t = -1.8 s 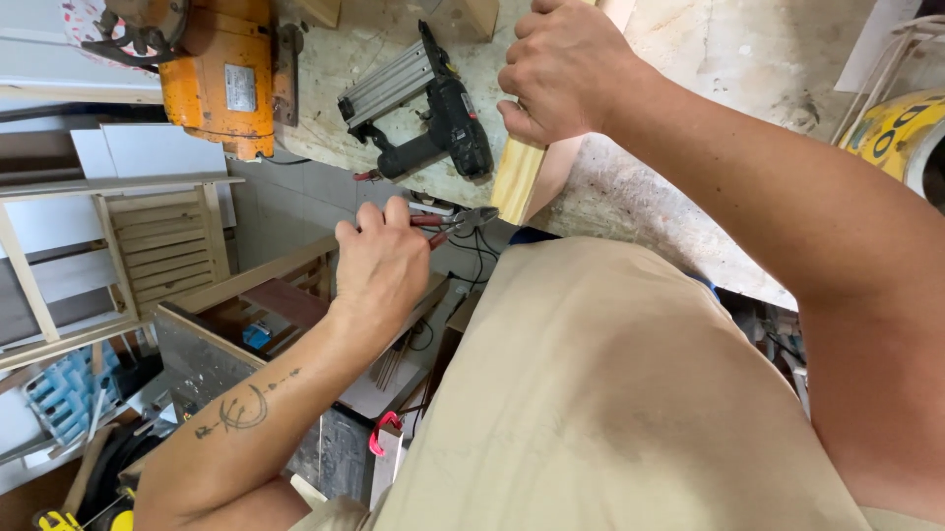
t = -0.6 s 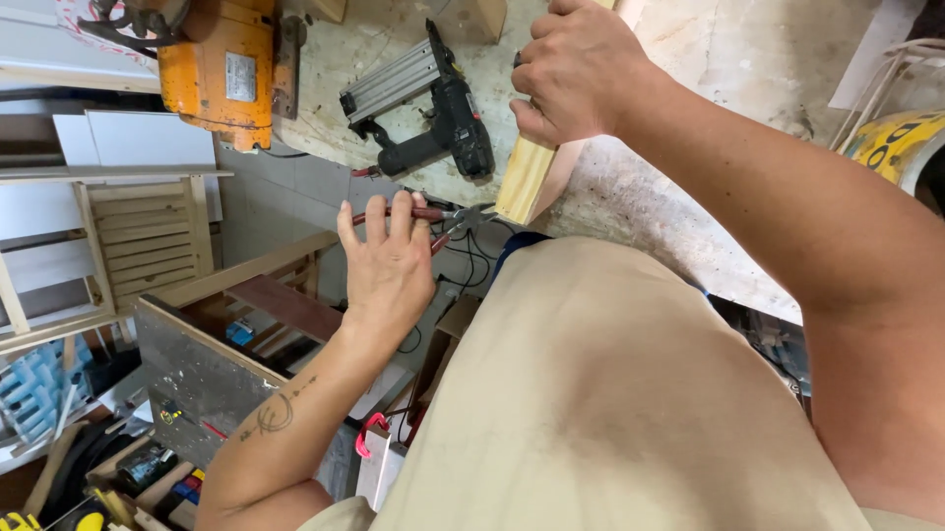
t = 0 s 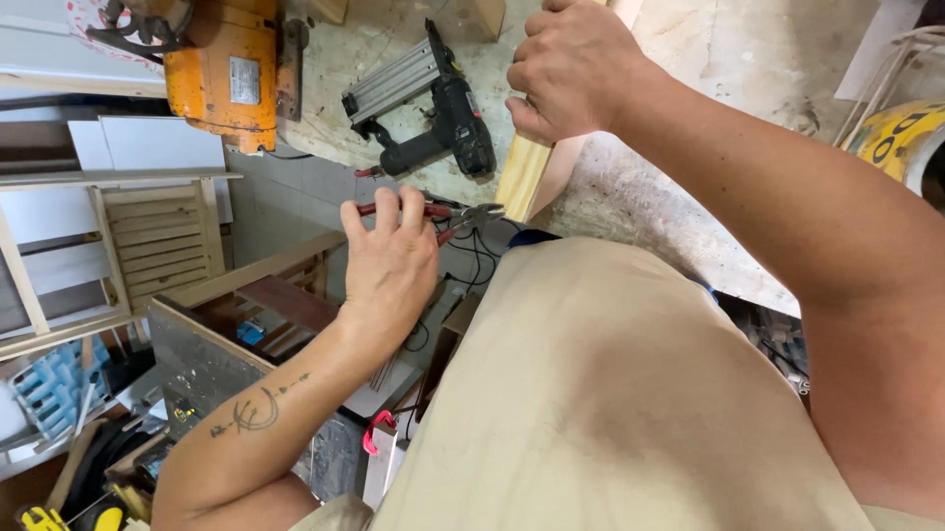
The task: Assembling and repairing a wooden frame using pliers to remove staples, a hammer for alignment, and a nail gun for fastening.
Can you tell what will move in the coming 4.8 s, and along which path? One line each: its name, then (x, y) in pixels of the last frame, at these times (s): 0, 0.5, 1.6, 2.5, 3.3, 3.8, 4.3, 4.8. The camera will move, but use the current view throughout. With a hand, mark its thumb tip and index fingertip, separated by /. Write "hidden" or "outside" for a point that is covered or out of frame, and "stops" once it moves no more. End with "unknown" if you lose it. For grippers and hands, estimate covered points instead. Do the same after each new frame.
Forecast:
left hand: (418, 230)/(412, 228) (419, 232)/(405, 247) (451, 262)/(439, 252) (404, 228)/(399, 227) (403, 218)/(396, 219) (412, 245)/(406, 253) (414, 245)/(412, 249) (407, 221)/(399, 204)

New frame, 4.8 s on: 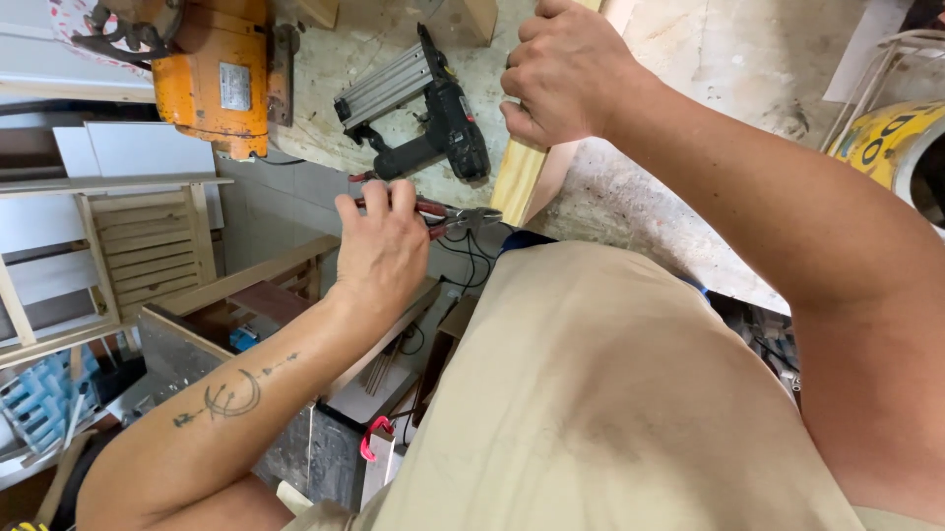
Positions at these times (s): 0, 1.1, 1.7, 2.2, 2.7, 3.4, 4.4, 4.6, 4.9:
red-handled cutting pliers: (449, 217) (448, 213) (458, 235) (450, 237) (452, 224) (452, 215) (455, 215) (457, 223) (459, 229)
left hand: (404, 227)/(396, 210) (403, 211)/(388, 209) (423, 275)/(416, 280) (409, 273)/(411, 275) (412, 239)/(411, 249) (406, 219)/(401, 225) (410, 208)/(398, 205) (418, 227)/(405, 232) (412, 224)/(401, 246)

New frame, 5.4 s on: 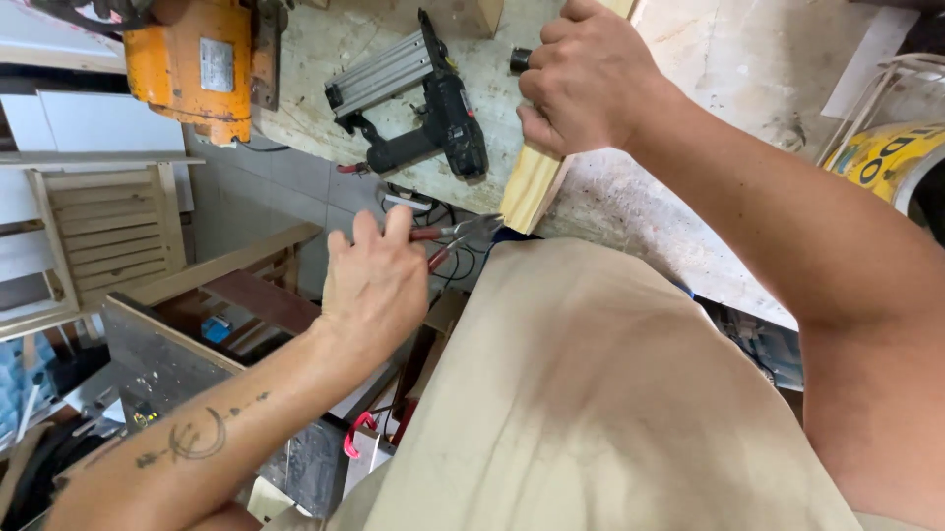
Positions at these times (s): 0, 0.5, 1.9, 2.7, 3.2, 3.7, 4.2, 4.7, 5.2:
red-handled cutting pliers: (450, 236) (481, 251) (460, 215) (464, 215) (468, 216) (472, 221) (461, 232) (458, 220) (463, 217)
wooden frame with backing board: (539, 167) (539, 167) (572, 86) (576, 79) stops
left hand: (397, 261)/(395, 275) (453, 294)/(457, 275) (420, 205)/(418, 219) (418, 215)/(419, 219) (423, 210)/(422, 203) (425, 239)/(433, 245) (420, 257)/(413, 268) (403, 242)/(408, 244) (417, 219)/(413, 216)
right hand: (531, 103)/(569, 102) (534, 262)/(475, 185) (543, 208)/(539, 134) (548, 197)/(547, 139) (547, 205)/(548, 137) (551, 202)/(547, 137) (548, 204)/(547, 138) (542, 213)/(546, 139) (540, 211)/(546, 140)

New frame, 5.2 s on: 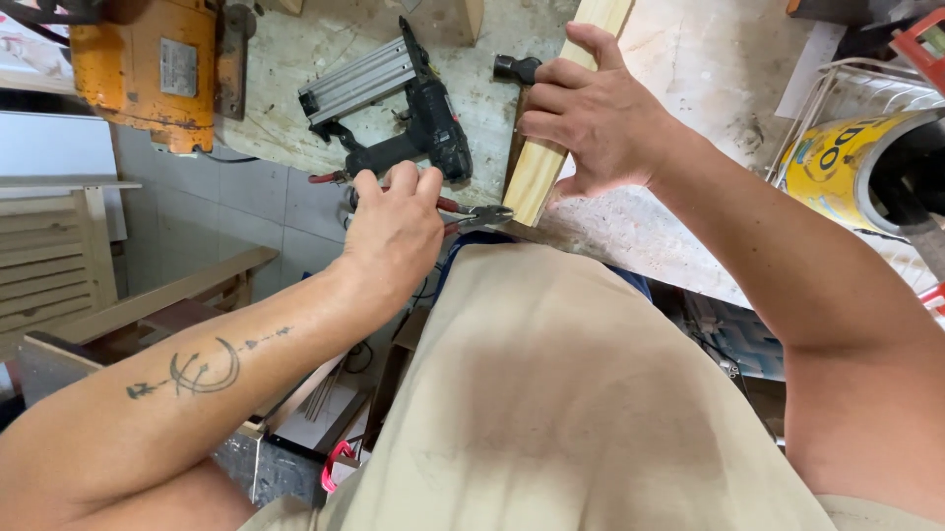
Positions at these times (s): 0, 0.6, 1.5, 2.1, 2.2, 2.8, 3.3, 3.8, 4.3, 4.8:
red-handled cutting pliers: (461, 217) (469, 225) (521, 224) (476, 229) (475, 242) (458, 250) (465, 241) (459, 240) (446, 217) (445, 212)
wooden frame with backing board: (577, 71) (578, 72) (586, 65) (591, 51) (590, 48) (568, 65) (570, 78) (568, 77) (575, 60) (574, 59)
left hand: (414, 220)/(408, 218) (420, 253)/(428, 258) (445, 263)/(457, 255) (444, 255)/(430, 251) (439, 285)/(430, 285) (446, 298)/(439, 287) (437, 292)/(436, 286) (430, 270)/(428, 276) (393, 218)/(397, 233) (387, 207)/(390, 217)
right hand: (542, 205)/(547, 135) (546, 201)/(551, 133) (543, 197)/(545, 134) (546, 194)/(535, 133) (545, 194)/(532, 131) (535, 198)/(531, 130) (524, 235)/(468, 205) (518, 249)/(473, 209) (512, 219)/(498, 144) (513, 217)/(507, 148)

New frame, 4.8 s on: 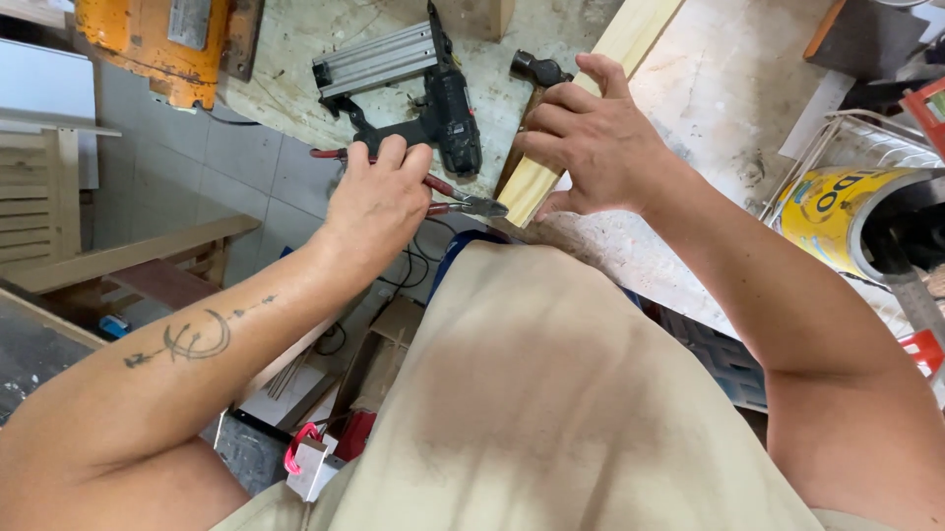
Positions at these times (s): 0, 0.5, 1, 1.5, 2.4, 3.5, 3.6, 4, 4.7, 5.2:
red-handled cutting pliers: (455, 201) (459, 207) (503, 216) (457, 233) (466, 238) (463, 245) (463, 245) (460, 237) (456, 227) (456, 229)
wooden frame with backing board: (610, 65) (608, 63) (622, 60) stops
left hand: (397, 188)/(399, 198) (401, 212)/(403, 221) (458, 217)/(445, 219) (424, 277)/(421, 267) (421, 267)/(425, 273) (447, 283)/(446, 278) (452, 279)/(453, 276) (426, 275)/(431, 271) (398, 235)/(409, 261) (409, 219)/(412, 256)
right hand: (526, 214)/(529, 145) (524, 211)/(537, 148) (523, 223)/(528, 148) (528, 206)/(535, 151) (537, 195)/(538, 151) (527, 212)/(544, 150) (523, 211)/(543, 150) (543, 181)/(538, 150) (524, 206)/(542, 150) (521, 224)/(538, 148)

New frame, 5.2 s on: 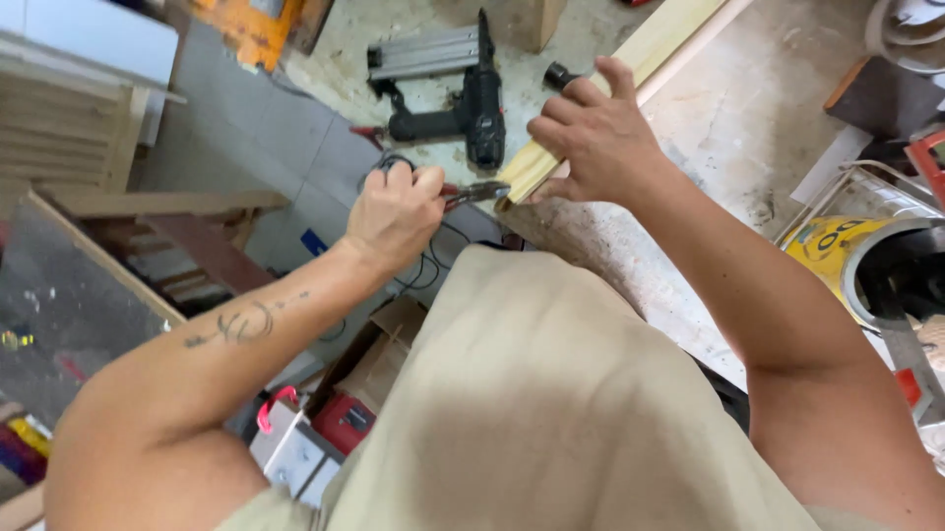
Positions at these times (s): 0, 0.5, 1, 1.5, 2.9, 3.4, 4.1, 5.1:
red-handled cutting pliers: (462, 195) (422, 161) (424, 50) (426, 4) (415, 18) stops
wooden frame with backing board: (638, 59) (652, 54) outside (659, 64) (610, 239) (608, 208) (662, 272) (649, 228)
ball-peen hammer: (560, 77) (560, 77) (560, 77) (560, 77) (560, 77) (560, 77) (560, 77) (498, 90)
left hand: (422, 178)/(418, 214) (430, 212)/(437, 217) (421, 88)/(425, 89) (419, 29)/(413, 31) (508, 147)/(527, 128) (532, 202)/(574, 147) (564, 175)/(591, 143) (485, 128)/(485, 111)
right hand: (524, 203)/(551, 135) (525, 202)/(551, 133) (532, 120)/(587, 42) (659, 134)/(726, 104) (613, 341)/(645, 316) (593, 339)/(613, 318) (694, 444)/(669, 431) (579, 327)/(596, 321)

